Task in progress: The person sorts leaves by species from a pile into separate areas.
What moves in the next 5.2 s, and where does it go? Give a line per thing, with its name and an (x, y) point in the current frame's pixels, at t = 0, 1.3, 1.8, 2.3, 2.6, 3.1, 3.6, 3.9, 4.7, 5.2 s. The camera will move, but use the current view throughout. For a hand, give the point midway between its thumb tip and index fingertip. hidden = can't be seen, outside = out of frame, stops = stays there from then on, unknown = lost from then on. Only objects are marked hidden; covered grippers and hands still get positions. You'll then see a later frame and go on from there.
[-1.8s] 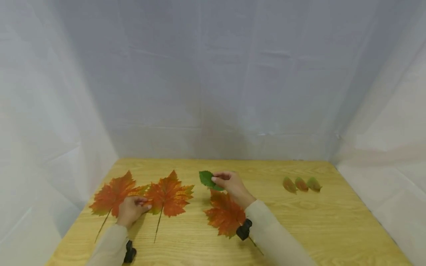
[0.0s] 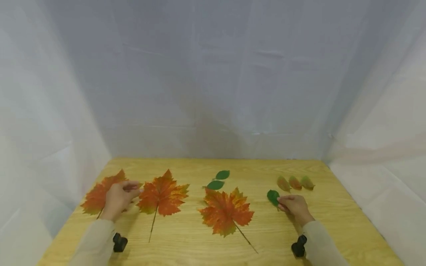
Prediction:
small green leaf: (215, 185) (215, 185) (215, 185) (215, 184) (219, 177) (253, 178) (258, 192) (260, 195) (260, 198) (261, 198)
left hand: (140, 185) (202, 187) (201, 187) (201, 185) (205, 177) (239, 179) (247, 197) (249, 202) (258, 210) (259, 209)

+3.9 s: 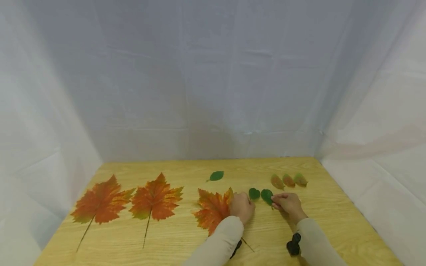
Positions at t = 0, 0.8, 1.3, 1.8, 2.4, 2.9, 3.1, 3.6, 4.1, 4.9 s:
left hand: (243, 202) (252, 209) (254, 208) (254, 209) (229, 181) (203, 173) (203, 176) (204, 178) (203, 179) (201, 175)

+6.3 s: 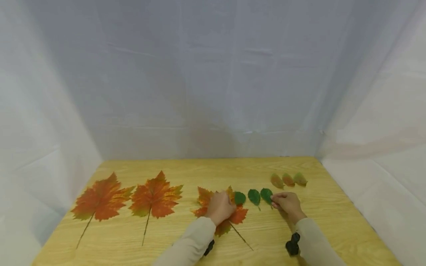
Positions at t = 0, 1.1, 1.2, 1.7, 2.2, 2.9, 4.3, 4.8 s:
left hand: (225, 205) (237, 207) (237, 207) (238, 208) (244, 204) (256, 209) (164, 192) (142, 201)

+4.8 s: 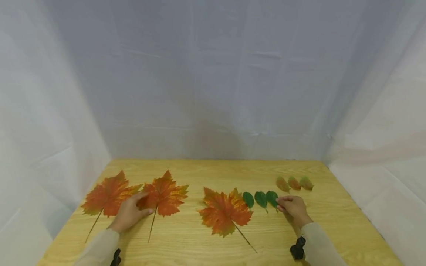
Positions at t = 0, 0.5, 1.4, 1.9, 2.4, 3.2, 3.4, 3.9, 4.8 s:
orange maple leaf: (225, 211) (225, 211) (225, 211) (225, 211) (227, 209) (214, 197) (212, 193) stops
right hand: (270, 198) (271, 197) (237, 222) (233, 228) (235, 227) (216, 215) (211, 210) (205, 214) (204, 214)

